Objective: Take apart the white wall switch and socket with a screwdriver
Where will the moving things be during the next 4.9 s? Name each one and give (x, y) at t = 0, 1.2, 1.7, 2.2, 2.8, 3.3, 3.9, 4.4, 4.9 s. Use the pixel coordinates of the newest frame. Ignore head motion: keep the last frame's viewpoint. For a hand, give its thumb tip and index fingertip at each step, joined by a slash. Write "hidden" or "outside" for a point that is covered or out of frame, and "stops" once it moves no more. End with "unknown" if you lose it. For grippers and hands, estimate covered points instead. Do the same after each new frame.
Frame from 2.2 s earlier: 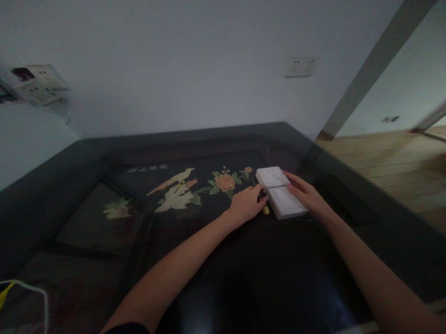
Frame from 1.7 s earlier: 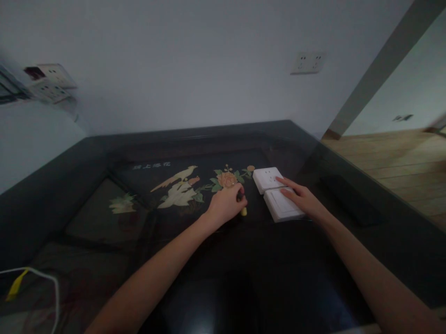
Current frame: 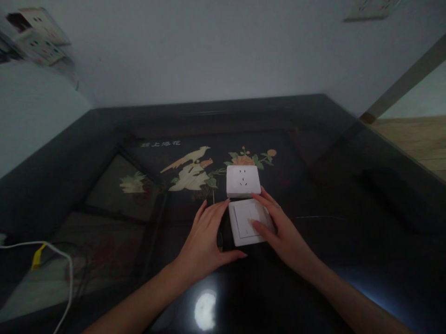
white wall switch box: (250, 222) (235, 257) (233, 262) (236, 262) (234, 260) (237, 256) (241, 252) stops
left hand: (240, 253)/(232, 201) (248, 273)/(229, 210) (250, 269)/(232, 215) (254, 277)/(235, 218) (252, 277)/(234, 218) (255, 282)/(238, 225) (260, 279)/(250, 228) (258, 275)/(255, 233) (263, 278)/(256, 239)
right hand: (254, 220)/(252, 196) (245, 281)/(233, 226) (245, 282)/(229, 229) (247, 281)/(234, 226) (247, 279)/(232, 228) (256, 273)/(239, 234) (269, 275)/(244, 239) (264, 272)/(243, 239) (268, 276)/(245, 243)

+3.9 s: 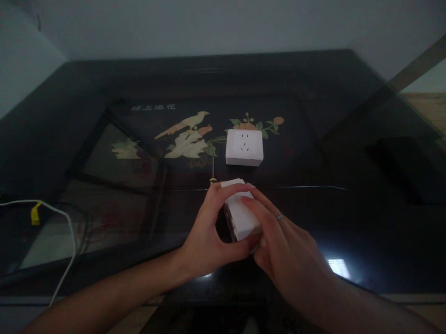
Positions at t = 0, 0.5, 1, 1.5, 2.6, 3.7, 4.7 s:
yellow and black screwdriver: (213, 181) (213, 181) (213, 181) (213, 181) (212, 193) (257, 204) (232, 207)
white wall switch box: (240, 212) (241, 210) (244, 211) (244, 212) (176, 180) (226, 204) (202, 178)
left hand: (257, 236)/(251, 188) (256, 233)/(256, 194) (261, 235)/(257, 199) (260, 240)/(259, 202) (168, 170)/(168, 150) (226, 222)/(217, 179) (213, 194)/(179, 153)
right hand: (268, 233)/(243, 200) (263, 230)/(243, 199) (266, 234)/(244, 203) (272, 231)/(250, 206) (201, 197)/(207, 187) (254, 200)/(241, 179) (246, 226)/(225, 202)

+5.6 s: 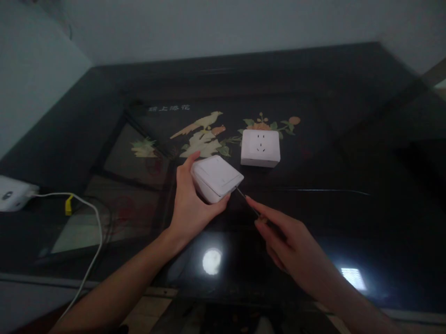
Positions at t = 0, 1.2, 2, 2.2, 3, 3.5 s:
yellow and black screwdriver: (258, 214) hidden (255, 264) (254, 244) (265, 235) (265, 255)
white wall switch box: (216, 179) (222, 181) (221, 210) (220, 210) (218, 206) (210, 202)
left hand: (227, 194)/(200, 153) (228, 192)/(198, 155) (220, 229)/(204, 182) (233, 220)/(211, 192) (239, 220)/(210, 194) (237, 215)/(197, 191)

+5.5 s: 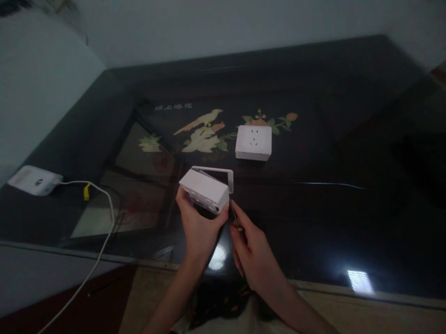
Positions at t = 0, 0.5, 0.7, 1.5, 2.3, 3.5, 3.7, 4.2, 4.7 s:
yellow and black screwdriver: hidden (260, 193) (253, 192) (266, 205) hidden hidden hidden hidden hidden
white wall switch box: (205, 192) (205, 194) (207, 197) (192, 202) (193, 200) (194, 201) (195, 200) (192, 202) (224, 209)
white square switch frame: (217, 176) (217, 176) (217, 176) (209, 138) (172, 137) (174, 143) (173, 143) (165, 133) (167, 133)
left hand: (227, 203)/(190, 181) (225, 206)/(189, 182) (225, 208)/(190, 184) (181, 210)/(191, 190) (185, 205)/(187, 181) (181, 204)/(184, 182) (180, 205)/(184, 182) (186, 207)/(185, 182) (228, 236)/(205, 178)

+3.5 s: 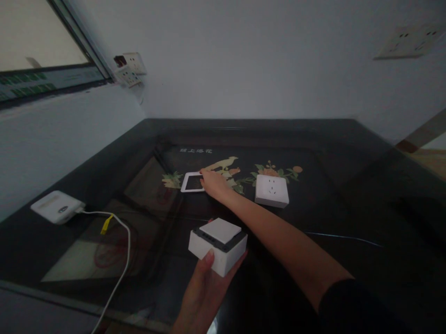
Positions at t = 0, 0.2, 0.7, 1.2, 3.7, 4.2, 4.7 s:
yellow and black screwdriver: hidden hidden hidden hidden (345, 256) (334, 256) hidden
white wall switch box: (218, 245) (219, 245) (217, 246) (257, 257) (256, 245) (257, 248) (259, 249)
left hand: (208, 248)/(207, 223) (207, 248)/(207, 223) (216, 252)/(208, 223) (270, 290)/(238, 223) (259, 272)/(259, 216) (259, 272)/(262, 222) (263, 275)/(261, 223)
right hand: (198, 184)/(200, 176) (197, 193)/(197, 184) (194, 183)/(195, 183) (269, 298)/(265, 227) (353, 257)/(350, 252) (348, 256)/(349, 246) unknown

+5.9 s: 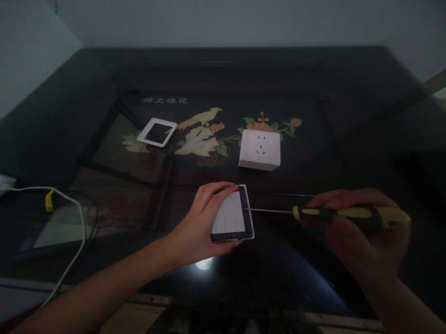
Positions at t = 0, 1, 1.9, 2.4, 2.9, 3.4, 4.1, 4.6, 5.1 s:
yellow and black screwdriver: (328, 214) (292, 209) (280, 213) (297, 226) (296, 213) (291, 223) (288, 220) (286, 220) (295, 213)
white wall switch box: (232, 214) (229, 217) (228, 216) (230, 220) (230, 220) (234, 224) (232, 229) (239, 233) (239, 233)
left hand: (239, 242)/(240, 188) (239, 239)/(240, 194) (240, 233)/(238, 194) (244, 247)/(241, 194) (249, 255)/(243, 194) (249, 262)/(248, 199) (244, 245)/(248, 206) (242, 245)/(238, 195) (234, 220)/(233, 206)
right hand: (328, 220)/(329, 210) (305, 215)/(284, 206) (283, 217)/(276, 216) (338, 247)/(297, 235) (308, 215)/(289, 208) (296, 224)/(284, 219) (288, 223)/(279, 219) (290, 223)/(279, 218) (297, 217)/(287, 212)

